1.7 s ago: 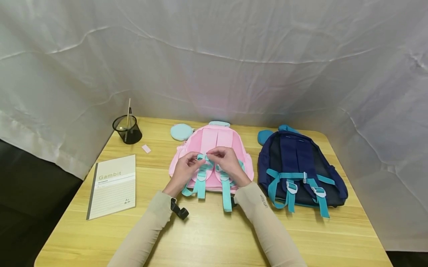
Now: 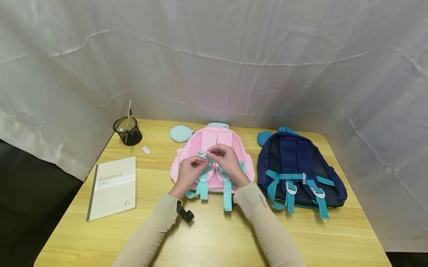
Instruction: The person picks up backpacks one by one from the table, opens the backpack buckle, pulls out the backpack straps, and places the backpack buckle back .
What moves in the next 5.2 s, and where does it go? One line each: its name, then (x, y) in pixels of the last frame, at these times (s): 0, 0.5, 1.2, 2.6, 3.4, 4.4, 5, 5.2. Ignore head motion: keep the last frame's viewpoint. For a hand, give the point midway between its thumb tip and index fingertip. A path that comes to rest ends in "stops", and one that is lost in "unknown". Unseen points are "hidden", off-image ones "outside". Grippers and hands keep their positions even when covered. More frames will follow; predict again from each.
light turquoise chest strap with buckle of pink backpack: (204, 156) (206, 158) (206, 159) (208, 160) (214, 158) (224, 151) stops
left hand: (210, 163) (211, 168) (210, 167) (210, 167) (206, 168) (202, 170) stops
right hand: (209, 152) (209, 152) (207, 153) (209, 153) (215, 150) (235, 141) (238, 144) (238, 144)

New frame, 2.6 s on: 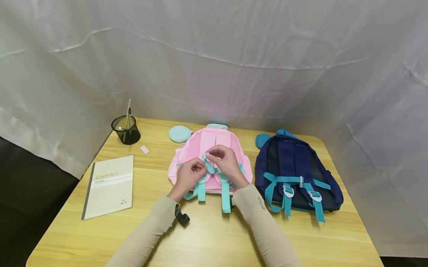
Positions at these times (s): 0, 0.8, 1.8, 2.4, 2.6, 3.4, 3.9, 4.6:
light turquoise chest strap with buckle of pink backpack: (207, 161) (213, 159) (223, 152) (225, 153) (225, 154) (228, 157) stops
left hand: (208, 168) (205, 169) (200, 170) stops
right hand: (208, 153) (214, 151) (234, 143) (237, 145) (237, 145) (239, 150) (238, 153) (238, 155)

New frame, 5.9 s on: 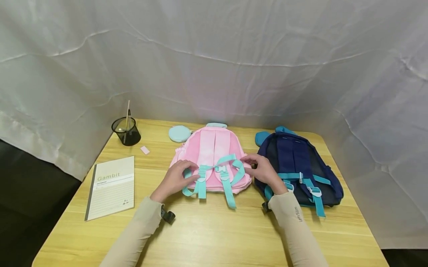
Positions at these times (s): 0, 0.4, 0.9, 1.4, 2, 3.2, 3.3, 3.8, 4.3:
teal chest strap with buckle of navy backpack: (298, 177) (298, 177) (298, 177) (297, 177) (288, 171) (290, 174) (289, 174) (287, 174) (286, 176)
left hand: (200, 173) (218, 166) (278, 172) (281, 174) (278, 171) (291, 174) (290, 173) (289, 175) (287, 177)
right hand: (244, 164) (248, 160) (296, 165) (297, 175) (290, 169) (292, 176) (292, 175) (289, 176) (288, 177)

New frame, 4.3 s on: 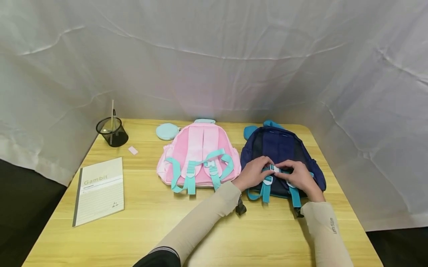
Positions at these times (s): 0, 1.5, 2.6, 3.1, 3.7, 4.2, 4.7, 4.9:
left hand: (275, 169) (274, 170) (273, 168) (272, 164) (273, 163) (271, 159) (270, 161) (271, 164)

